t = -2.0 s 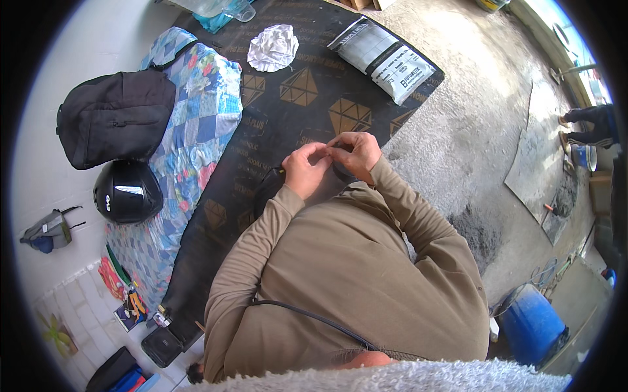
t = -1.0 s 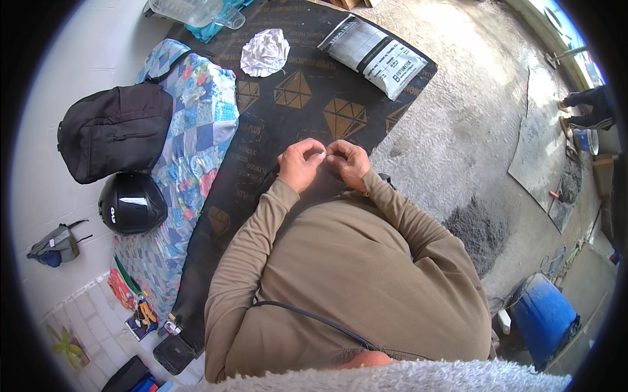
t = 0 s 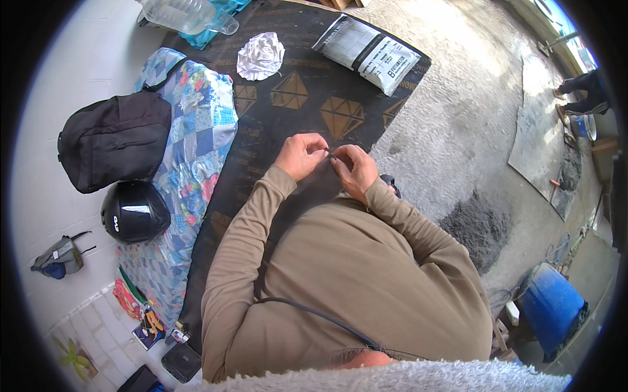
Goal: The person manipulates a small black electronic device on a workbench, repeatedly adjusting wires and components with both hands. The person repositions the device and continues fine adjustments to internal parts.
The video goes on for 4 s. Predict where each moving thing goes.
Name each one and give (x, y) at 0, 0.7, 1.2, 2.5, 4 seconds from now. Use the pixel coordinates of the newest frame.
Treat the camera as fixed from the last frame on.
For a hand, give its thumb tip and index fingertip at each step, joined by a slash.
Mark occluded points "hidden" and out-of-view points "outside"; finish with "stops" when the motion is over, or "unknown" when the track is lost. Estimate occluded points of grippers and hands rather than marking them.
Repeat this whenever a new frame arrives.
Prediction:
left hand: (322, 152)/(323, 149) (323, 152)/(324, 152) (327, 149)/(328, 147) (328, 148)/(330, 146) (334, 170)/(330, 163)
right hand: (334, 160)/(336, 154) (320, 164)/(325, 174) (331, 161)/(337, 166) (337, 154)/(337, 145) (343, 154)/(342, 155)

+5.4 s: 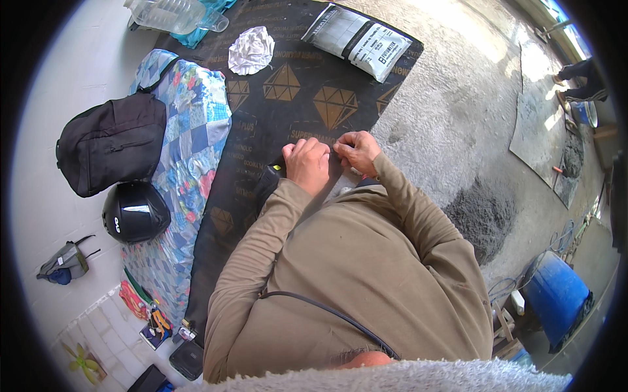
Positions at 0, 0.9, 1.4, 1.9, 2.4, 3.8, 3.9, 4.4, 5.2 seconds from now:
left hand: (326, 156)/(327, 154) (325, 150)/(326, 148) (324, 154)/(324, 149) (324, 151)/(324, 147) (324, 151)/(323, 148) (321, 148)/(320, 146) (321, 147)/(320, 145) (326, 148)/(329, 138) (329, 143)/(329, 138)
right hand: (337, 147)/(336, 149) (338, 140)/(336, 138) (334, 141)/(334, 145) (336, 139)/(335, 143) (335, 138)/(332, 142) (332, 138)/(331, 146) (332, 137)/(331, 145) (334, 136)/(336, 141) (335, 134)/(336, 131)

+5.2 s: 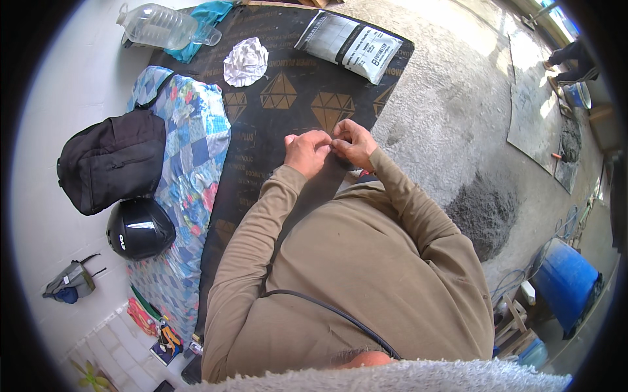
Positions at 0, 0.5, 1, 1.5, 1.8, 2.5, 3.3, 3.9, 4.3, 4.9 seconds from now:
small black electronic device: (332, 142) (331, 140) (331, 143) (330, 142) (335, 143) (338, 142) (329, 154) (328, 152) (323, 145) (325, 143)
left hand: (328, 148)/(329, 143) (323, 142)/(322, 140) (324, 143)/(323, 140) (324, 141)/(323, 140) (330, 141)/(332, 137) (325, 139)/(327, 138) (319, 153)/(322, 151) (314, 152)/(317, 150) (314, 144)/(316, 143) (315, 140)/(317, 138)
right hand: (334, 139)/(334, 136) (332, 147)/(329, 142) (331, 147)/(329, 144) (333, 147)/(331, 141) (332, 149)/(334, 143) (331, 148)/(330, 142) (334, 158)/(329, 151) (331, 157)/(328, 154) (329, 152)/(328, 151) (335, 153)/(333, 147)

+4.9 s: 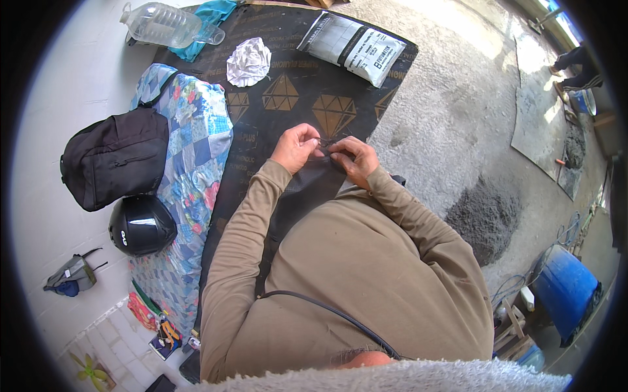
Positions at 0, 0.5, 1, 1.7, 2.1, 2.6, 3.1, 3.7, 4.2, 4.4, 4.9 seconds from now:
small black electronic device: (326, 145) (335, 151) (330, 151) (332, 151) (332, 153) (333, 154) stops
left hand: (316, 142)/(318, 140) (324, 152)/(325, 147) (322, 149)/(323, 146) (322, 150)/(331, 145) (322, 151)/(328, 148) (328, 160)/(326, 148) (323, 159)/(323, 157) stops

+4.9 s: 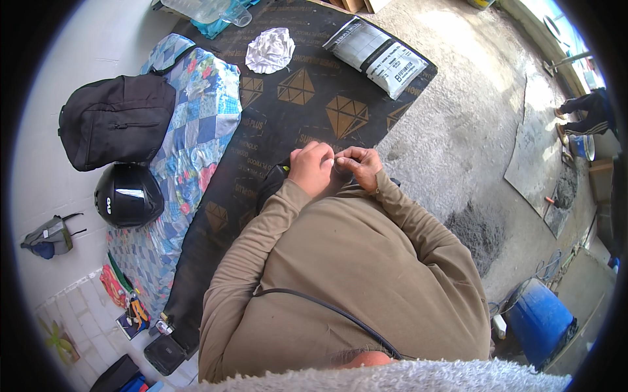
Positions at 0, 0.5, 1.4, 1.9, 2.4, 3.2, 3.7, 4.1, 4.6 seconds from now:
small black electronic device: (336, 159) (335, 159) (337, 160) (339, 157) (343, 161) (342, 161) (341, 157) (338, 147) (329, 145)
right hand: (341, 160)/(336, 158) (341, 162)/(337, 160) (342, 161)/(341, 160) (345, 159)/(338, 157) (350, 163)/(349, 161) (350, 160)/(346, 161) (346, 153)/(343, 157) (341, 143)/(337, 140) (334, 137)/(331, 136)

